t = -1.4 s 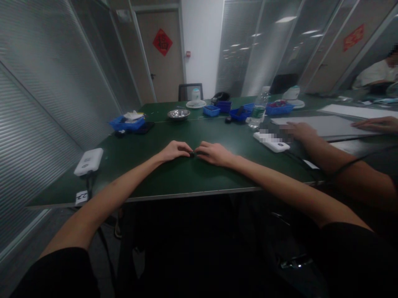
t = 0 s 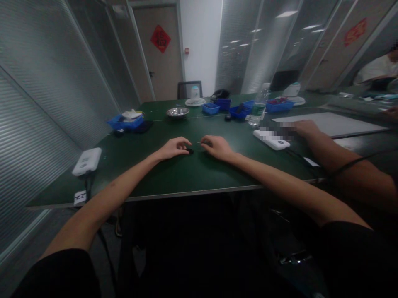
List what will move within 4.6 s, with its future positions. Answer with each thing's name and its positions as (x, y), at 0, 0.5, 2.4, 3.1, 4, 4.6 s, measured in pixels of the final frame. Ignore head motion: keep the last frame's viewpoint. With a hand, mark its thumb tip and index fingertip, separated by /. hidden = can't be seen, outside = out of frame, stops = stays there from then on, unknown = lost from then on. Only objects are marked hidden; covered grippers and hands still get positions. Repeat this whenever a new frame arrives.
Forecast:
small black plastic part: (190, 151) (159, 140) (129, 136) hidden hidden hidden
left hand: (189, 154)/(191, 147) (157, 143)/(160, 140) (130, 137)/(131, 135) (126, 134)/(125, 132) (131, 138)/(130, 137) (127, 137)/(124, 134)

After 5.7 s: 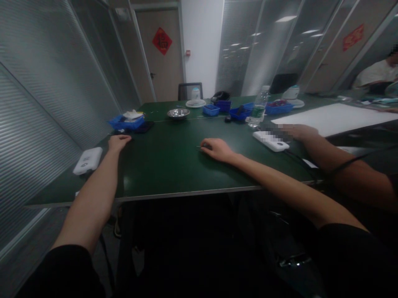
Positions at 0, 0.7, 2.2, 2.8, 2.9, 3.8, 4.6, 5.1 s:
small black plastic part: (130, 140) (176, 145) (190, 152) (190, 152) (190, 152) (192, 153) (190, 153) (184, 148)
left hand: (131, 139)/(130, 138) (175, 147)/(178, 144) (189, 152)/(191, 151) (189, 152)/(190, 150) (189, 152)/(191, 150) (191, 155)/(193, 152) (192, 157)/(196, 152) (187, 151)/(191, 149)
right hand: (203, 150)/(201, 148) (201, 152)/(199, 149) (201, 153)/(197, 151) (200, 153)/(196, 151) (200, 155)/(195, 152) (196, 155)/(193, 153) (197, 149)/(197, 151) (202, 143)/(201, 144)

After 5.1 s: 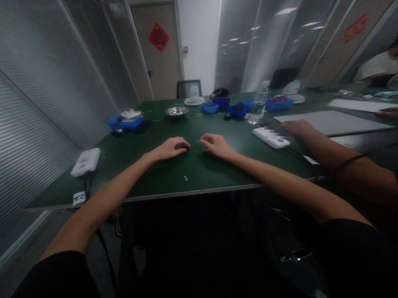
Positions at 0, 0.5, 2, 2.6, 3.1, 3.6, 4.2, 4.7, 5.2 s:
small black plastic part: (183, 147) (183, 148) (171, 145) (129, 140) hidden hidden hidden hidden hidden
left hand: (187, 150)/(190, 147) (185, 179)/(189, 174) (174, 146)/(173, 146) (129, 141)/(130, 142) (130, 141)/(130, 142) (126, 134)/(125, 133) (124, 139)/(122, 137) (127, 141)/(125, 140) (128, 141)/(126, 140)

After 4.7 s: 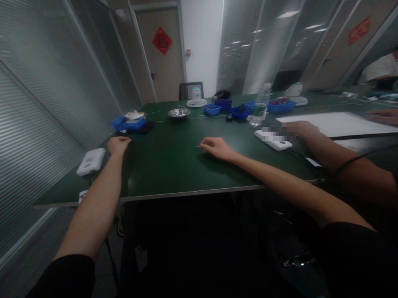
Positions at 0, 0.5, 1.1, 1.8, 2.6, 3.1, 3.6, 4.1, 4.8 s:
small black plastic part: hidden hidden (130, 143) (180, 147) (192, 153) (193, 153) (189, 151) stops
left hand: (130, 142)/(128, 140) (132, 142)/(130, 141) (132, 142)/(130, 142) (179, 148)/(181, 145) (190, 154)/(192, 152) (193, 155)/(195, 153) (193, 155)/(196, 148) (194, 154)/(198, 152) (186, 152)/(190, 150)
right hand: (202, 146)/(201, 147) (202, 146)/(201, 147) (202, 146)/(201, 147) (201, 149)/(199, 148) (200, 154)/(197, 151) (198, 153)/(195, 152) (201, 149)/(199, 147) (205, 145)/(204, 145) (205, 146)/(204, 145)

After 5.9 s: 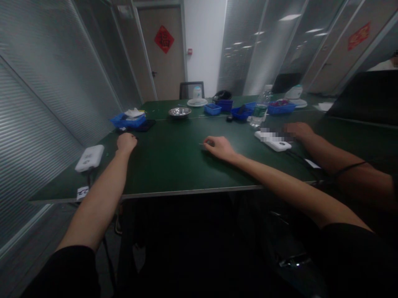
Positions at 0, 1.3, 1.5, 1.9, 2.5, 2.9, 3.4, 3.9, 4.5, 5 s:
small black plastic part: hidden hidden hidden hidden (159, 141) (191, 151) (191, 150) (193, 151) (191, 150) (194, 152)
left hand: (136, 140)/(135, 139) (131, 139)/(134, 135) (132, 139)/(134, 135) (133, 139)/(133, 137) (160, 143)/(160, 140) (190, 152)/(194, 146) (189, 152)/(193, 147) (191, 154)/(196, 148) (190, 152)/(192, 149) (192, 154)/(197, 149)
right hand: (205, 145)/(205, 144) (205, 145)/(204, 145) (205, 146)/(204, 145) (205, 146)/(204, 145) (203, 147)/(202, 146) (200, 153)/(198, 149) stops

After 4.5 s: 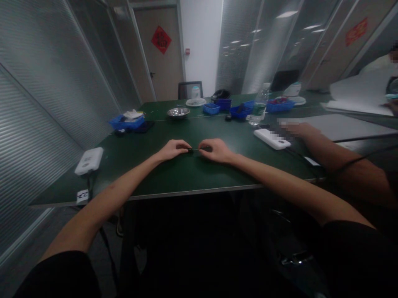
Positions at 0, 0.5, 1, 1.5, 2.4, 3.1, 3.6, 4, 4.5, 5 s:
small black plastic part: (190, 151) (193, 152) (193, 152) (195, 154) (131, 139) hidden hidden hidden hidden hidden
small black plastic part: hidden hidden hidden hidden hidden hidden hidden (141, 140) (189, 150) (189, 152)
left hand: (189, 152)/(191, 149) (191, 155)/(196, 149) (192, 154)/(195, 152) (193, 155)/(198, 153) (131, 141)/(132, 137) (132, 139)/(130, 138) (131, 141)/(132, 138) (144, 141)/(143, 136) (188, 153)/(191, 146) (189, 153)/(190, 150)

